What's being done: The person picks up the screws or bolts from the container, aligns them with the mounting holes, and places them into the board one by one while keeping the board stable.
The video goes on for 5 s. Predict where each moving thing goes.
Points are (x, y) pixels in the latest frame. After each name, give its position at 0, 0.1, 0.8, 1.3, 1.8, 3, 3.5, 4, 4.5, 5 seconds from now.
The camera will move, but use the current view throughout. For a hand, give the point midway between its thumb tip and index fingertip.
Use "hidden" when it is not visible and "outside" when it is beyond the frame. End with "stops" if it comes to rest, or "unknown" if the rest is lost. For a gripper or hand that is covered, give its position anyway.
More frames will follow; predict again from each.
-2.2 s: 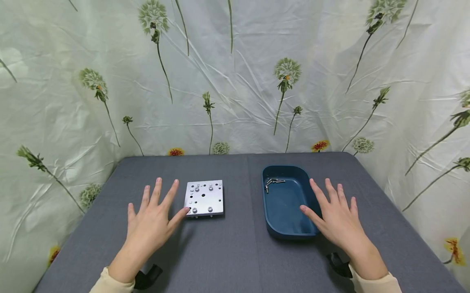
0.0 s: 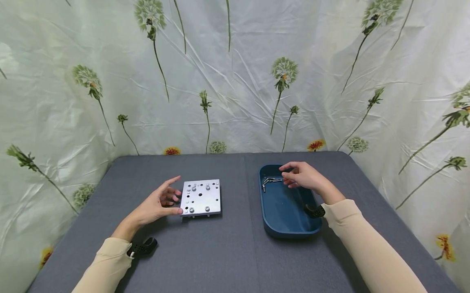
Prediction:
left hand: (178, 194) (178, 195) (182, 199) stops
right hand: (279, 173) (279, 173) (281, 177) (279, 181) (279, 184) (279, 187) (280, 187) (282, 190) (280, 186) (279, 184)

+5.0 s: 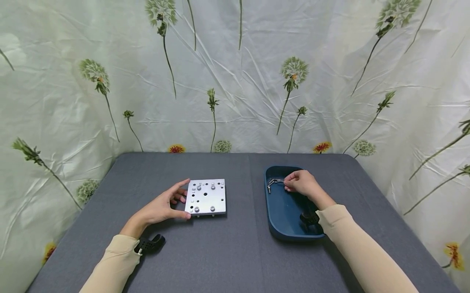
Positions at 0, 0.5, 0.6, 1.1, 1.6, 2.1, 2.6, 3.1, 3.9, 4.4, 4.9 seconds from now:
small silver screw: (281, 181) (281, 174) (281, 173) (274, 167) (263, 165) (250, 164) (238, 170) (231, 176) (223, 183) stops
right hand: (283, 184) (284, 177) (283, 176) (277, 170) (266, 166) (253, 165) (239, 170) (231, 173) (223, 179) (220, 183) (218, 184)

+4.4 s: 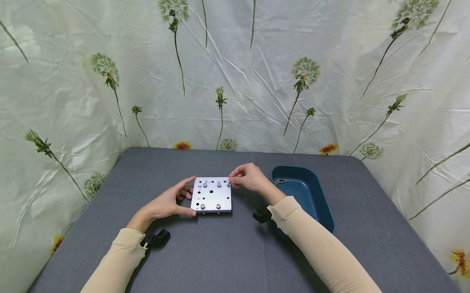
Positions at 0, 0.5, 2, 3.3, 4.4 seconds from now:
right hand: (226, 181) (224, 182) (224, 185) (240, 174) (264, 169)

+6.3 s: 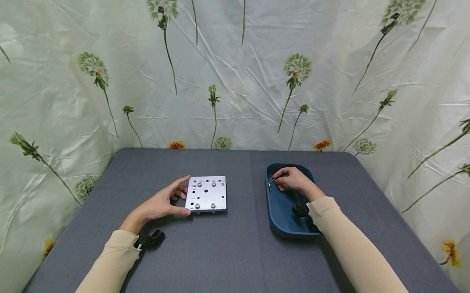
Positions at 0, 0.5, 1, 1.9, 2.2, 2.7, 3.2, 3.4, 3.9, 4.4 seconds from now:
small silver screw: (272, 181) (273, 183) (272, 183) (273, 184) (273, 183) (274, 183) (275, 181) (275, 178) (273, 173) (269, 167)
right hand: (273, 182) (274, 183) (273, 185) (275, 186) (276, 187) (277, 186) (277, 181) (277, 179) (274, 174) (271, 168)

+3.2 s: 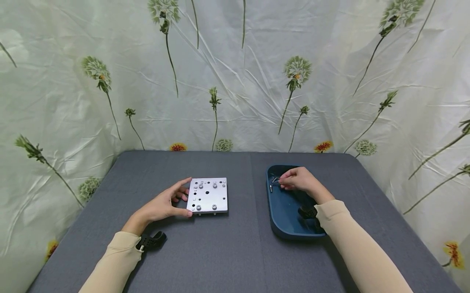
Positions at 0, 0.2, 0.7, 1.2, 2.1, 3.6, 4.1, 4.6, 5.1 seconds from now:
small silver screw: (276, 182) (276, 179) (273, 175) (270, 169) (258, 168) (227, 193) (225, 196) stops
right hand: (278, 182) (278, 180) (275, 175) (272, 170) (259, 167) (227, 191) (223, 194) (222, 197) (220, 199)

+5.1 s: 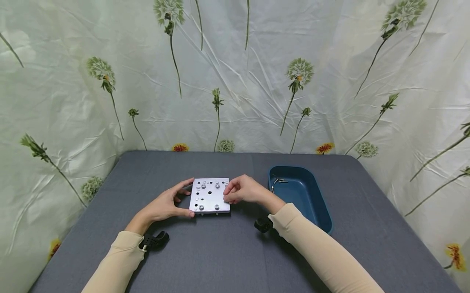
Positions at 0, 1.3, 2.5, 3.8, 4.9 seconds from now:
right hand: (222, 200) (224, 197) (234, 185) (258, 177) (274, 177)

